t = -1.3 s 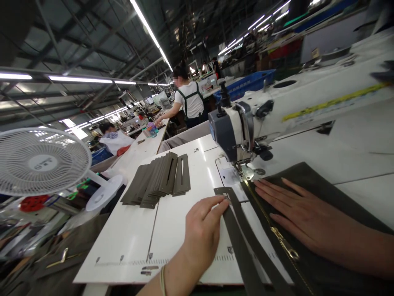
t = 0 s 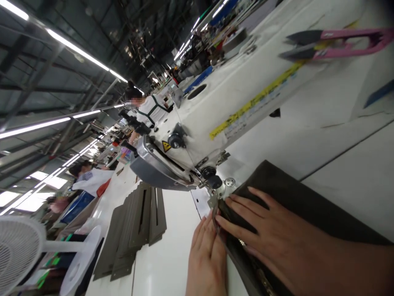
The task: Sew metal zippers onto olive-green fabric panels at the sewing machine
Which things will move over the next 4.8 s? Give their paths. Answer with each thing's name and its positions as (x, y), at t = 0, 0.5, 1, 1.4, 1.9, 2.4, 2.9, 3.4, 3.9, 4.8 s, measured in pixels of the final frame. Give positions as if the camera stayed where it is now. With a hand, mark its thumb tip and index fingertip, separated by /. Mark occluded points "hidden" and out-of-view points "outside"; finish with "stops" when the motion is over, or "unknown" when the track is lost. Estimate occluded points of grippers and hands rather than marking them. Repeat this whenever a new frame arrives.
olive fabric panel with metal zipper: (295, 234) (303, 240) (287, 244) (274, 220) (266, 211) (274, 215) (270, 209) (275, 215) (277, 212) (266, 202)
olive slotted zipper facing strip: (245, 257) (250, 258) (256, 254) (252, 231) (252, 229) (257, 234) (246, 221) (242, 222) (242, 216) (230, 204)
left hand: (219, 243)/(226, 219) (222, 244)/(231, 221) (233, 247)/(233, 226) (224, 221)/(226, 208) (224, 218)/(225, 203) (225, 215)/(227, 205) (220, 212)/(225, 207) (222, 216)/(225, 205) (227, 219)/(229, 212) (234, 229)/(232, 221)
right hand: (236, 244)/(217, 221) (250, 239)/(222, 215) (255, 250)/(221, 230) (248, 220)/(218, 209) (247, 219)/(214, 205) (247, 217)/(215, 204) (241, 210)/(214, 199) (289, 294)/(256, 284) outside/(260, 291) (278, 271)/(250, 271)

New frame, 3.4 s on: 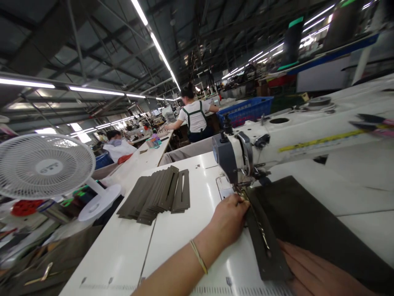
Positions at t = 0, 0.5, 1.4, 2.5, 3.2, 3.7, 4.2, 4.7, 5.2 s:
olive fabric panel with metal zipper: (299, 226) (302, 224) (296, 213) (283, 193) (276, 192) (280, 195) (282, 193) (281, 192) (281, 188)
olive slotted zipper facing strip: (259, 228) (261, 222) (254, 209) (248, 190) (245, 195) (249, 195) (249, 195) (245, 193) (247, 188)
left hand: (245, 213)/(250, 206) (249, 217)/(252, 213) (255, 225)/(254, 219) (238, 204)/(242, 204) (242, 217)/(246, 206) (247, 217)/(252, 207) (246, 217)/(252, 206) (246, 218)/(254, 215) (246, 209)/(251, 207)
right hand: (293, 281)/(264, 267) (289, 281)/(267, 271) (292, 257)/(264, 253) (267, 219)/(249, 221) (256, 195)/(251, 201) (254, 187)/(256, 195) (251, 185)/(254, 190) (262, 222)/(257, 227) (260, 211)/(257, 219)

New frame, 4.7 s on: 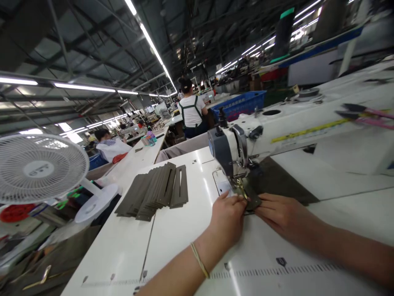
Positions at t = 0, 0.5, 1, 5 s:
olive fabric panel with metal zipper: (274, 183) (274, 178) (268, 175) (294, 208)
olive slotted zipper facing strip: (241, 185) (242, 181) (242, 181) (277, 179)
left hand: (242, 208)/(249, 205) (242, 200)/(246, 198) (239, 200)/(241, 195) (236, 195)/(240, 194)
right hand: (257, 211)/(252, 216) (255, 201)/(252, 209) (256, 196)/(250, 198) (254, 190)/(245, 188)

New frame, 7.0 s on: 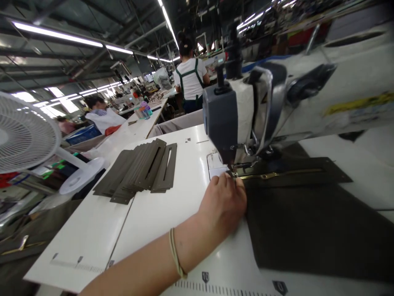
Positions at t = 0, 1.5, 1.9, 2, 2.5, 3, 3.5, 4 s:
olive fabric panel with metal zipper: (305, 210) (319, 213) (319, 213) (318, 212) (312, 215) (303, 213) (304, 209) (308, 211)
olive slotted zipper facing strip: (286, 173) (283, 171) (284, 169) (284, 171) (276, 170) (283, 169) (285, 165) (285, 165)
left hand: (235, 185)/(235, 184) (238, 185)/(237, 180) (237, 185)/(236, 180) (237, 185)/(236, 181) (231, 190)/(233, 191) (232, 190)/(233, 190) (231, 184)/(232, 185) (226, 175)/(226, 179)

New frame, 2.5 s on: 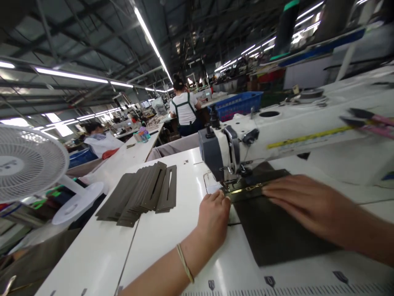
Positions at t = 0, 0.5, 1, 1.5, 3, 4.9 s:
olive fabric panel with metal zipper: (286, 218) (282, 218) (283, 216) (284, 216) (284, 219) (272, 208)
olive slotted zipper facing strip: (257, 185) (263, 184) (264, 180) (263, 181) (264, 182) (258, 180)
left hand: (227, 205)/(229, 206) (229, 205)/(229, 205) (227, 200)/(228, 201) (222, 192)/(222, 195) (226, 202)/(228, 199) (221, 196)/(224, 199)
right hand: (278, 200)/(267, 195) (244, 197)/(231, 196) (241, 194)/(232, 197) (244, 198)/(241, 200) (243, 198)/(237, 204) (236, 191)/(230, 194)

